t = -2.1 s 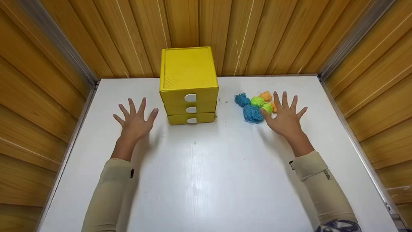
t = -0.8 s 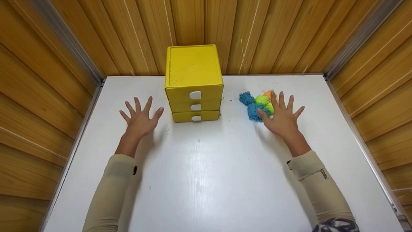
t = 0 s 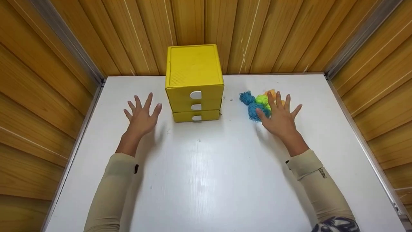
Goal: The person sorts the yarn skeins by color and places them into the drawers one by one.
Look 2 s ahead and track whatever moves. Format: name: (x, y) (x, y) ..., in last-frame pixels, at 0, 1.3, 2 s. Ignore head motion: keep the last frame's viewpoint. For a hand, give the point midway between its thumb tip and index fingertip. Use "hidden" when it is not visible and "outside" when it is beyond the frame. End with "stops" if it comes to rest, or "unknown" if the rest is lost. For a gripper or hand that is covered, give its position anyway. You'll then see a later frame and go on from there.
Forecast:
left hand: (159, 100) (175, 63) (176, 62)
right hand: (267, 103) (264, 103) (257, 104)

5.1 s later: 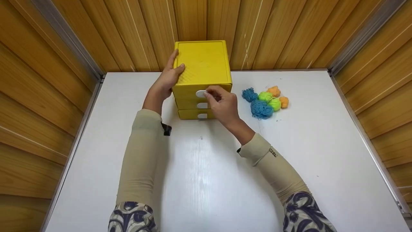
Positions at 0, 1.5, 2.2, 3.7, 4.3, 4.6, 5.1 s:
yellow plastic drawer with white handle: (202, 92) (202, 97) (202, 100) (203, 109) stops
right hand: (208, 94) (208, 100) (209, 108) (211, 128) (213, 130) (220, 131) (248, 123)

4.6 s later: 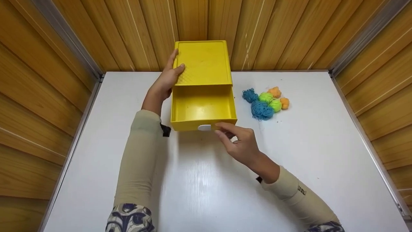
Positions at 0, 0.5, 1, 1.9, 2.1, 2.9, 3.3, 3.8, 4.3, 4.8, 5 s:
large blue yarn skein: (262, 110) (262, 110) (262, 110) (262, 110) (261, 110) (259, 109) (258, 109) (258, 110) (260, 108) (261, 102) (260, 101)
right hand: (220, 132) (249, 124) (256, 118) (265, 112) (264, 111) (262, 112) (263, 113) (263, 112) (266, 110) (268, 106) (267, 106)

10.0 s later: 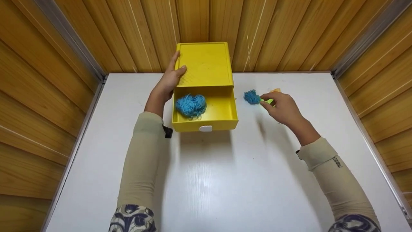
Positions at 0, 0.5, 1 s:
right hand: (264, 103) (255, 101) (252, 98)

